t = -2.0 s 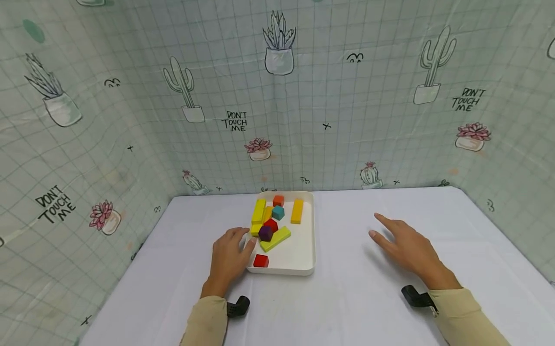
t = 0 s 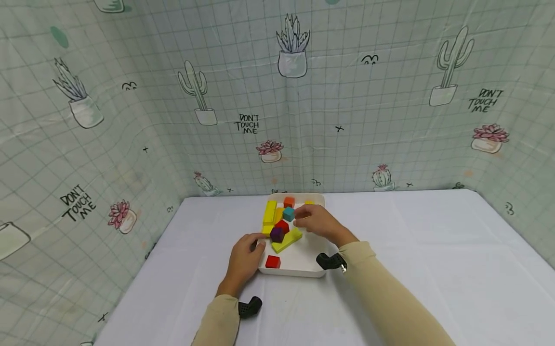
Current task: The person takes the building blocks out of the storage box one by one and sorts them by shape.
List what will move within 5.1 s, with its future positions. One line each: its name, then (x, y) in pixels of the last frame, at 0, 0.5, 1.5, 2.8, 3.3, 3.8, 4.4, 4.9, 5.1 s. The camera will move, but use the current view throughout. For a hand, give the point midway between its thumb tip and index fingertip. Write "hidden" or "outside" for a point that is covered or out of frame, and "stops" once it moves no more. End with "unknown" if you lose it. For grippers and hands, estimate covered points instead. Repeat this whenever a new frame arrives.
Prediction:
long lemon-yellow block: (287, 240) (287, 240) (287, 241) (290, 236) (291, 225) (300, 220) (317, 221) (333, 218) (340, 217)
right hand: (296, 218) (293, 223) (295, 233) (296, 234) (297, 222) (306, 216) (323, 219) (340, 215) (347, 214)

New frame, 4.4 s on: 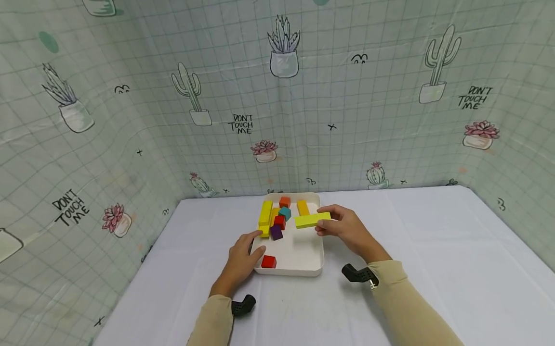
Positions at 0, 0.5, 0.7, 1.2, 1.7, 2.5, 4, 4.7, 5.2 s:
long lemon-yellow block: (312, 220) (330, 217) (336, 216) (349, 219) (348, 222) (350, 224) (341, 226) stops
right hand: (318, 218) (335, 213) (342, 213) (355, 215) (355, 217) (355, 222) (330, 209) (311, 202) (304, 198)

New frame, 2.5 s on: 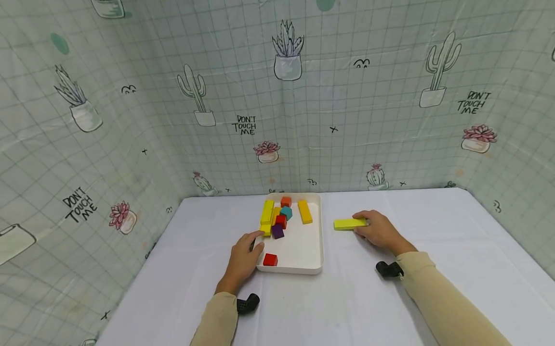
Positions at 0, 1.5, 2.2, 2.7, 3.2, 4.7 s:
long lemon-yellow block: (350, 224) (336, 226) stops
right hand: (355, 222) (331, 209) (312, 202) (305, 198) (299, 198) (300, 208)

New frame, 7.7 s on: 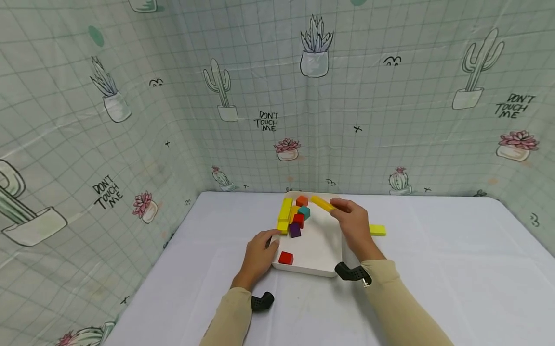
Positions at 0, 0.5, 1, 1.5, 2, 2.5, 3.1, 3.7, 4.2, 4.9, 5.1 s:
long orange-yellow block: (323, 205) (331, 208) (346, 210) (362, 212) (369, 223) (369, 237) (372, 240) stops
right hand: (332, 204) (341, 207) (355, 207) (372, 211) (380, 220) (378, 232) (379, 241) (384, 238) (395, 232) (394, 241) (391, 241)

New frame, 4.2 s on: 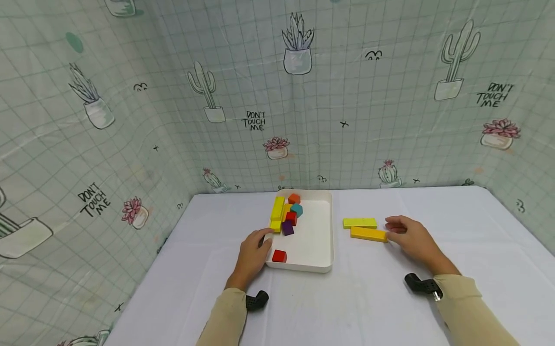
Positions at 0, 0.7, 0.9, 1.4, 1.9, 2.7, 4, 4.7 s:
right hand: (385, 225) (384, 234) (382, 234) (380, 231) (379, 232) stops

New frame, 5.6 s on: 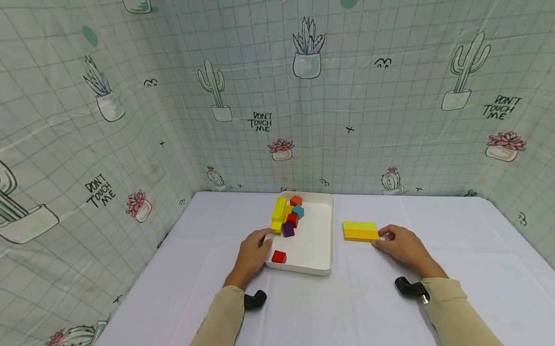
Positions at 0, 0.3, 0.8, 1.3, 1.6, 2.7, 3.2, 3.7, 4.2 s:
right hand: (377, 238) (378, 234) (366, 220) (323, 209) (303, 209) (287, 208) stops

